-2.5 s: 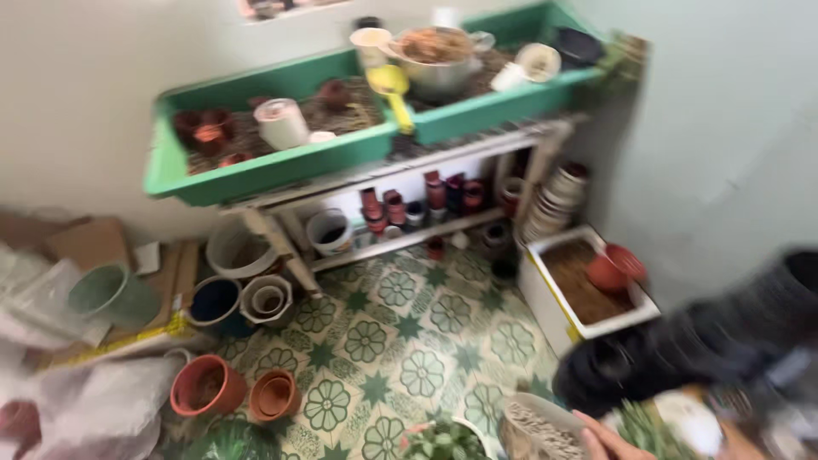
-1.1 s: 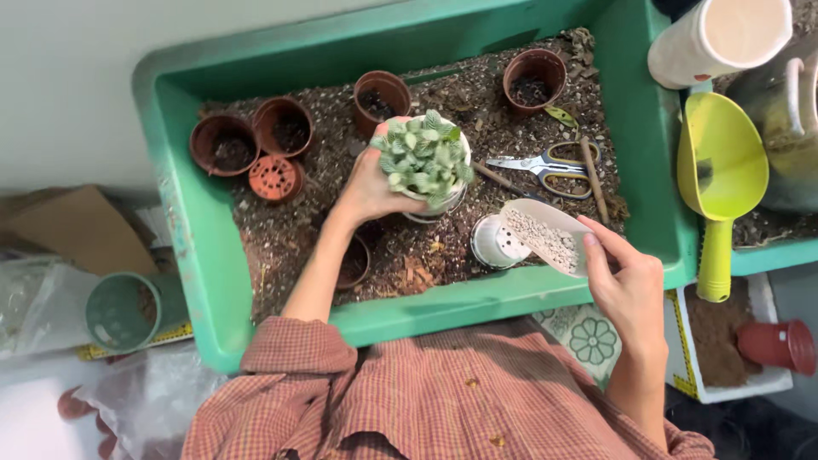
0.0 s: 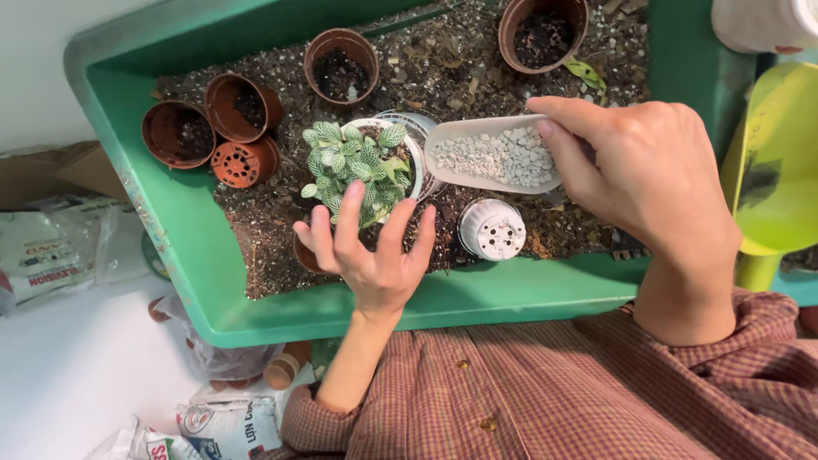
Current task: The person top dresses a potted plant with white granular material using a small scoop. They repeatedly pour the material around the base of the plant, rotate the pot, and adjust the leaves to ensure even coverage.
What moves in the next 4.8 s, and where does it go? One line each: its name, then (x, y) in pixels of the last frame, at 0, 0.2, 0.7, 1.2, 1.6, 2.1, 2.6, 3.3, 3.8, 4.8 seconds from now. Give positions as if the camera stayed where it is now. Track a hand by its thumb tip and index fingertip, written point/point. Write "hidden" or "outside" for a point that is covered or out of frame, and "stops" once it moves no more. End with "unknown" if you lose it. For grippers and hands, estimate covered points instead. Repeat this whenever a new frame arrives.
green-and-white leafy plant in a white pot: (367, 171) (367, 171) (364, 174) (347, 164) (347, 164) (347, 164) (360, 153) (364, 159) stops
small translucent scoop with white granules: (498, 155) (500, 144) (495, 143) (484, 156) (471, 167) (483, 90) (466, 102) (386, 140) stops
left hand: (431, 213)/(400, 211) (429, 220)/(330, 229) (412, 217)/(357, 146) (425, 228)/(374, 196) (395, 168)/(379, 172) (407, 221)/(283, 184) (421, 191)/(337, 158) (432, 189)/(333, 143) (436, 199)/(340, 137) (424, 200)/(337, 133)
right hand: (543, 126)/(538, 105) (545, 122)/(541, 99) (549, 116)/(543, 91) (553, 120)/(546, 93) (550, 116)/(545, 89) (542, 63)/(539, 53) (504, 97)/(503, 77) (437, 141)/(401, 130) (436, 133)/(414, 133) (415, 93)/(382, 95)

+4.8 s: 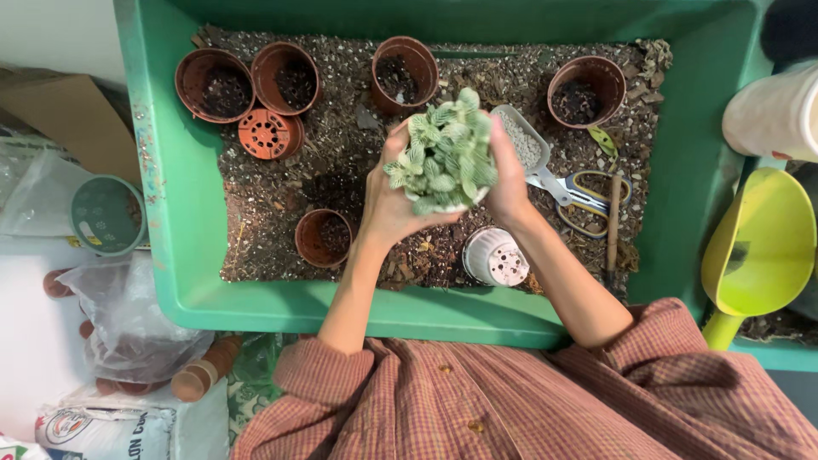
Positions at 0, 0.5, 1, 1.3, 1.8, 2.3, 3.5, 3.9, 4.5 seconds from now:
left hand: (466, 212)/(414, 124) (464, 202)/(421, 122) (467, 201)/(415, 115) (465, 211)/(412, 121) (466, 207)/(411, 122) (461, 224)/(408, 115) (476, 202)/(413, 112) (478, 194)/(404, 119) (482, 200)/(401, 122)
right hand: (499, 114)/(453, 107) (486, 115)/(452, 111) (487, 108)/(447, 105) (481, 108)/(452, 96) (453, 175)/(479, 112) (493, 160)/(526, 99) (419, 164)/(429, 135) (431, 148)/(440, 133) (448, 170)/(454, 145)

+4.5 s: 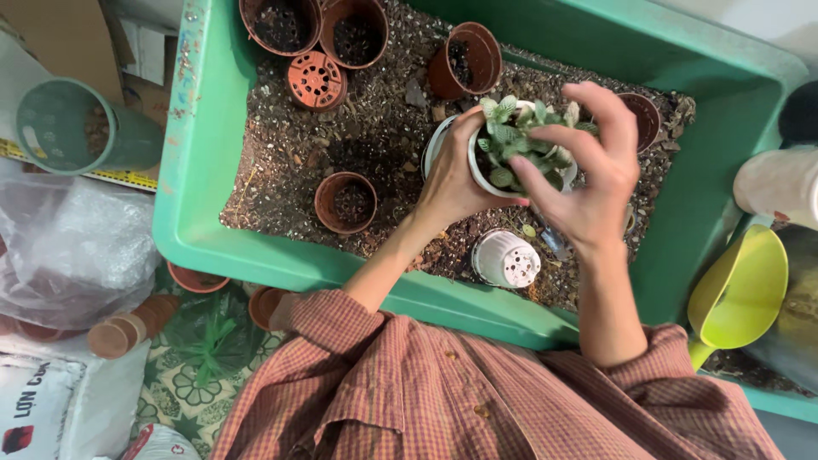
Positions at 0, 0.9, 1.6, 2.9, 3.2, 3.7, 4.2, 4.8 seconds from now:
green-and-white leafy plant in a white pot: (521, 149) (534, 167) (595, 167) stops
small translucent scoop with white granules: hidden (560, 184) (643, 258) (603, 249) (574, 246) (583, 253) (593, 269) (599, 265)
left hand: (525, 207)/(480, 112) (532, 226)/(475, 127) (541, 235)/(516, 174) (546, 187)/(569, 175) (544, 187)/(568, 173) (524, 200)/(537, 174) (517, 259)/(497, 192) (530, 247)/(499, 191)
right hand: (527, 166)/(547, 142) (584, 196)/(585, 192) (699, 273)/(698, 267) (653, 254)/(651, 258) (625, 259)/(626, 252) (639, 266)/(636, 254) (646, 285)/(645, 275) (654, 277)/(652, 266)

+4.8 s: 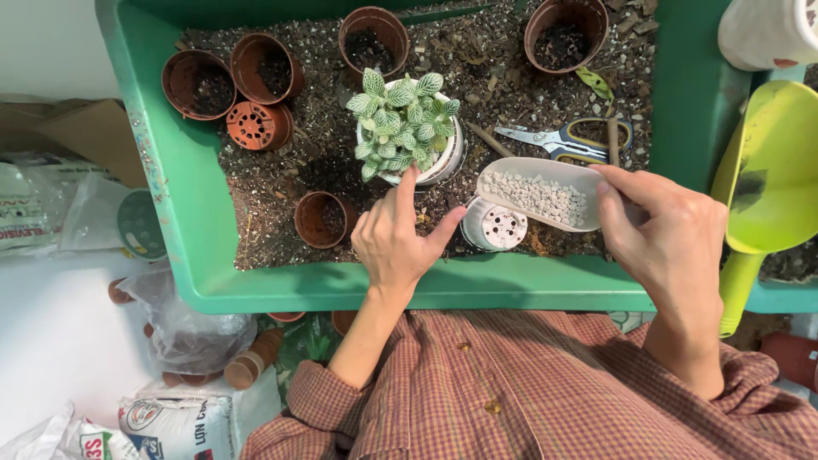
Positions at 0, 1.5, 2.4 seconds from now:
small translucent scoop with white granules: (543, 194) (523, 124) (491, 115)
left hand: (461, 207)/(408, 164) (448, 140)/(435, 143) (429, 156)/(424, 148)
right hand: (605, 185)/(601, 173) (580, 100)/(572, 85) (541, 84)/(534, 73)

